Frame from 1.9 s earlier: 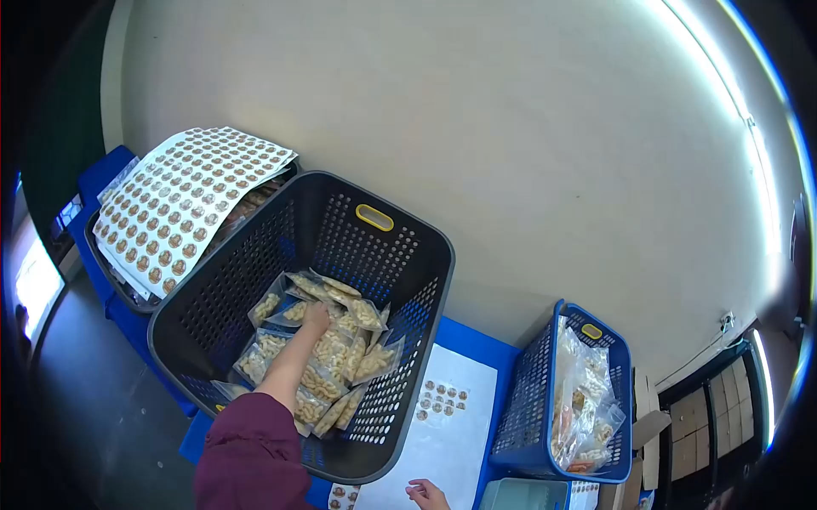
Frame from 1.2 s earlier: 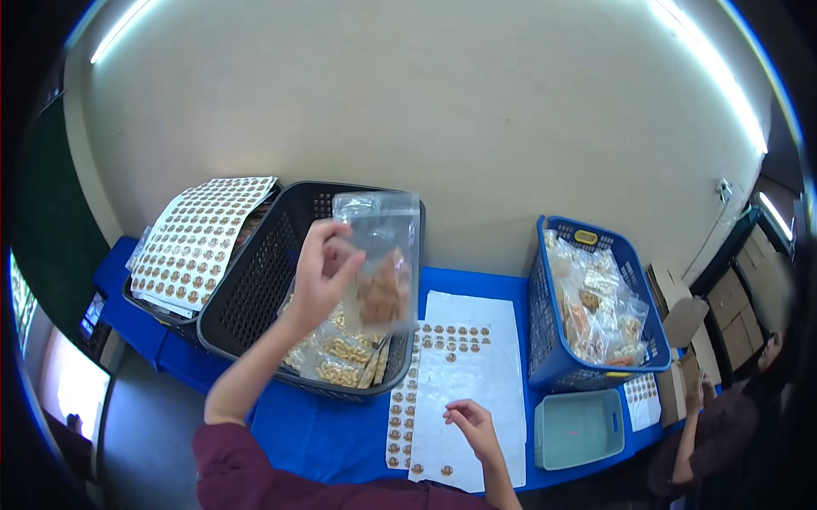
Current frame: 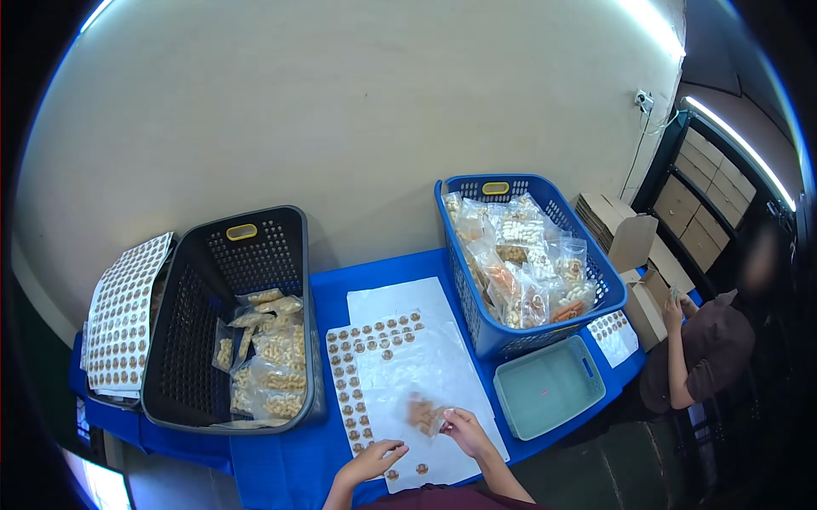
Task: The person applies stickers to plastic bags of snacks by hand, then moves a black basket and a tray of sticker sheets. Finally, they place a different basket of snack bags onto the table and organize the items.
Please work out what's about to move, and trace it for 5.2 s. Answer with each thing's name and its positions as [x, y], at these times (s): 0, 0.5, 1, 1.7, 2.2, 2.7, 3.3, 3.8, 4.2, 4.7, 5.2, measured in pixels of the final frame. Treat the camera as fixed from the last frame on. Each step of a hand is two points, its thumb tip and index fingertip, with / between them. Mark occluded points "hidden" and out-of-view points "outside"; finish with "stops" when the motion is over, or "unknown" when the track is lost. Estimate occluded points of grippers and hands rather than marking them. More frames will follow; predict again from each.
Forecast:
clear bag of brown square snacks: [420, 409] [316, 396] [229, 378] [237, 371] [231, 381] [232, 384] [239, 383] [239, 389] [414, 350] [559, 382] [555, 385]
round brown logo sticker: [408, 337] [408, 337] [408, 337] hidden hidden [405, 346] [389, 366] [468, 390] [559, 404] [579, 393] [569, 392]
left hand: [406, 449]/[403, 445] [321, 418]/[309, 388] [222, 396]/[223, 386] [229, 387]/[231, 371] [229, 397]/[221, 374] [242, 405]/[221, 383] [251, 407]/[225, 383] [236, 402]/[222, 386] [423, 367]/[417, 349] [560, 397]/[558, 387] [560, 398]/[553, 384]
right hand: [445, 413]/[442, 421] [399, 440]/[396, 445] [408, 346]/[412, 333] [408, 353]/[410, 340] [408, 362]/[405, 352] [406, 364]/[408, 343] [400, 387]/[399, 369] [469, 393]/[468, 385] [561, 401]/[557, 400] [578, 391]/[580, 376] [569, 389]/[575, 370]

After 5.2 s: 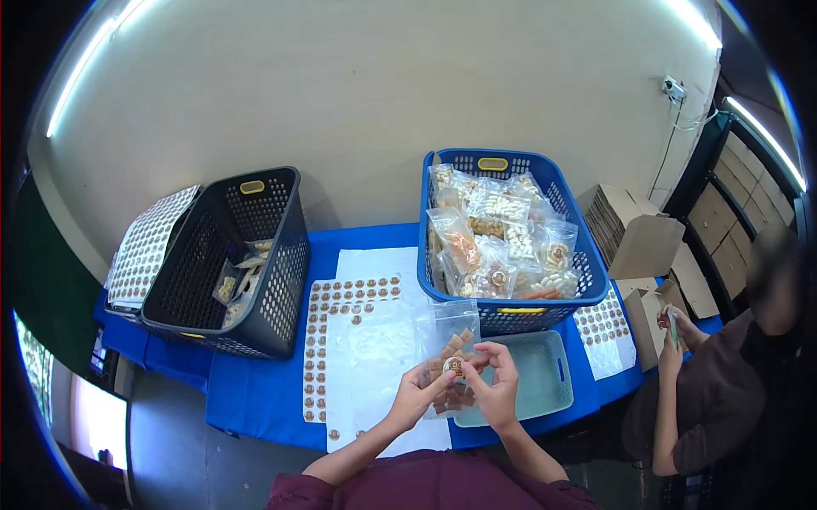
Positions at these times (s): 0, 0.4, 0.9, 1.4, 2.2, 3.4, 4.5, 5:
clear bag of brown square snacks: [449, 357] [437, 340] [442, 340] [444, 344] [459, 365] [464, 378] [428, 378] [416, 387]
round brown logo sticker: [453, 367] [440, 350] [441, 349] [445, 354] [458, 376] [461, 389] [423, 388] hidden
left hand: [450, 373]/[455, 359] [437, 357]/[442, 346] [439, 355]/[444, 345] [438, 354]/[445, 348] [450, 377]/[458, 371] [459, 402]/[462, 380] [404, 349]/[416, 349] [416, 368]/[418, 368]
right hand: [464, 367]/[477, 347] [447, 345]/[460, 322] [447, 339]/[451, 339] [451, 340]/[451, 339] [465, 377]/[465, 361] [473, 374]/[466, 370] [433, 399]/[434, 375] [420, 381]/[427, 383]

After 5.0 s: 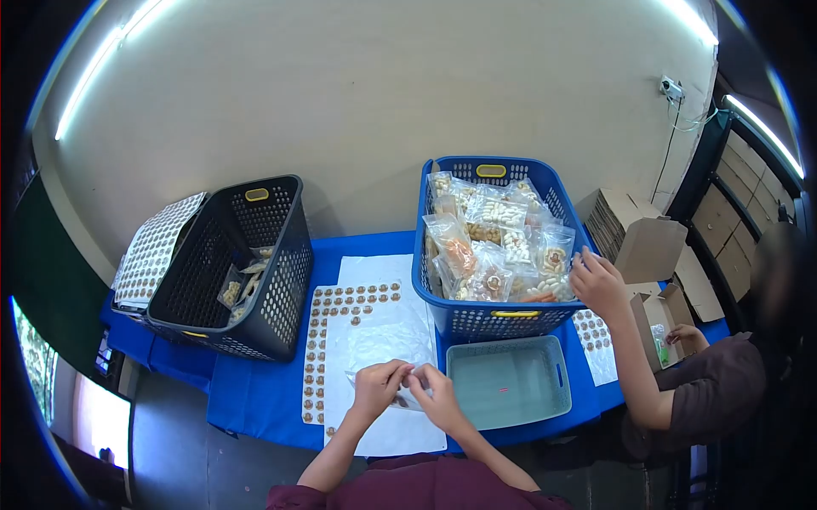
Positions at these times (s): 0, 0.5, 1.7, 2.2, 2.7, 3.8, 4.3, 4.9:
clear bag of brown square snacks: [406, 386] [365, 355] [463, 392] [316, 331] [391, 375] [402, 378] [493, 258] [493, 258]
left hand: [406, 367]/[408, 367] [330, 320]/[337, 328] [469, 388]/[468, 382] [275, 306]/[285, 304] [364, 319]/[372, 332] [393, 387]/[404, 385] [329, 378]/[338, 367] [255, 374]/[257, 369]
right hand: [410, 380]/[417, 383] [390, 393]/[401, 397] [474, 387]/[481, 390] [423, 412]/[432, 418] [433, 401]/[416, 399] [420, 419]/[421, 419] [460, 312]/[460, 302] [359, 383]/[358, 387]

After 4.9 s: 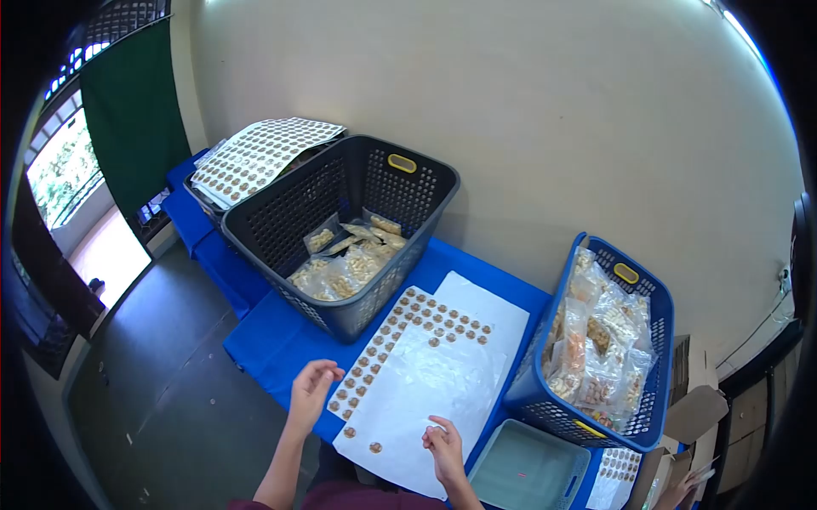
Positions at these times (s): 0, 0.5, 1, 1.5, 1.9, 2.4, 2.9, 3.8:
clear bag of pale curly snacks: hidden hidden hidden hidden hidden hidden [396, 241] [360, 218]
left hand: [331, 373]/[336, 367] [245, 252]/[251, 249] [269, 212]/[269, 199] [265, 218]/[269, 209] [263, 210]/[267, 207] [262, 210]/[266, 206] [255, 210]/[258, 206] [257, 212]/[259, 206]
right hand: [431, 427]/[426, 429] [398, 392]/[395, 408] [377, 297]/[370, 311] [317, 210]/[326, 210] [314, 293]/[315, 299] [340, 270]/[344, 264] [371, 283]/[372, 260] [344, 226]/[353, 229]

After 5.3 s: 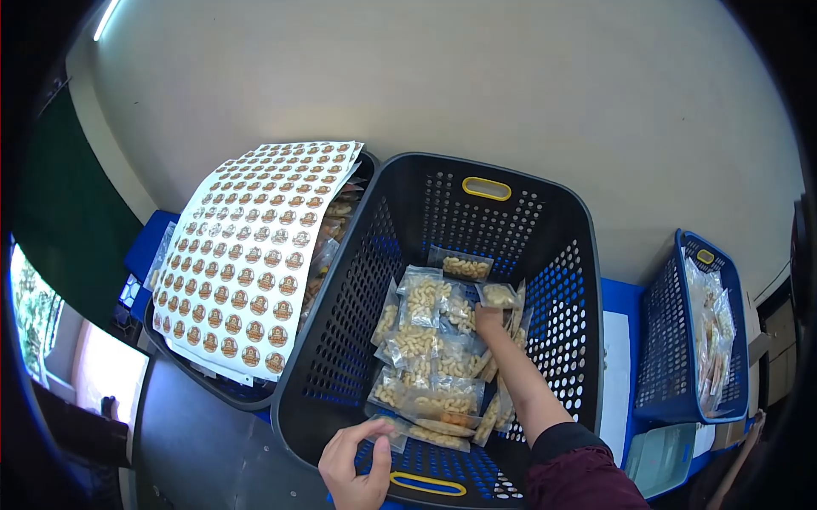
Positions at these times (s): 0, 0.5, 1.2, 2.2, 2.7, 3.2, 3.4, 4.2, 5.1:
clear bag of brown square snacks: hidden hidden [613, 454] [562, 483] [576, 488] [571, 503] [590, 506] [677, 473] [683, 484]
round brown logo sticker: hidden hidden hidden [582, 378] [579, 375] [586, 393] [613, 414] [686, 479] [685, 488]
left hand: [383, 439]/[379, 427] [374, 438]/[374, 429] [471, 508]/[476, 501] [572, 495]/[561, 486] [588, 498]/[576, 490] outside/[569, 498] outside/[593, 495] [675, 480]/[672, 468] [678, 494]/[676, 478]
right hand: [479, 317]/[478, 301] [451, 281]/[454, 279] [618, 470]/[612, 461] [582, 383]/[589, 368] [576, 378]/[584, 372] [590, 394]/[589, 390] [619, 416]/[617, 411] [691, 477]/[693, 469] [688, 486]/[699, 473]

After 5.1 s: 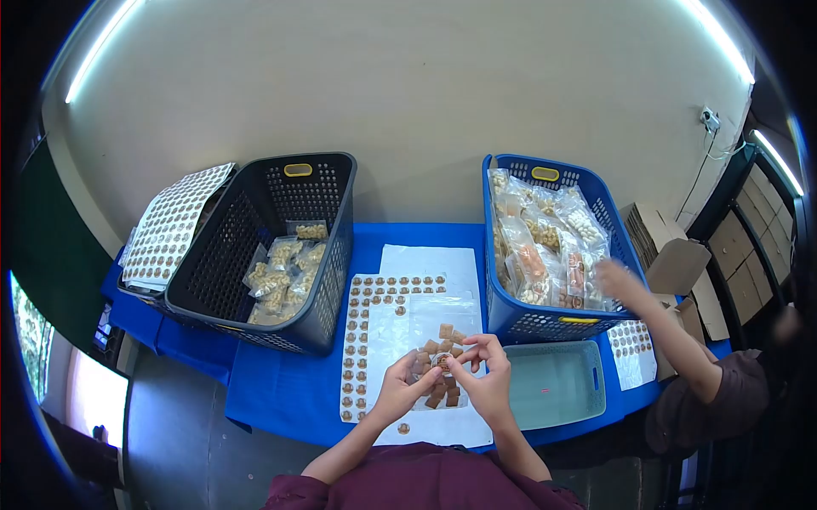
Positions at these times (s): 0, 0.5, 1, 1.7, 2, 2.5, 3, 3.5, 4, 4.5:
clear bag of brown square snacks: [442, 356] [454, 356] [450, 344] [457, 345] [456, 342] [454, 339] [453, 339] [453, 343] [452, 341] [447, 343]
round brown logo sticker: [444, 361] [454, 365] [448, 350] [455, 350] [458, 348] [455, 344] [453, 343] [453, 348] stops
left hand: [438, 369]/[437, 350] [444, 372]/[445, 351] [440, 349]/[444, 341] [449, 353]/[454, 342] [448, 353]/[450, 343] [446, 347]/[450, 337] [444, 346]/[449, 338] [454, 358]/[453, 345] [445, 355]/[447, 346] [440, 346]/[442, 346]
right hand: [451, 361]/[467, 345] [453, 349]/[455, 343] [452, 342]/[456, 346] [463, 342]/[464, 343] [463, 343]/[466, 338] [463, 345]/[463, 334] [456, 352]/[460, 337] [460, 347]/[461, 344] [456, 346]/[457, 348] [459, 336]/[456, 343]

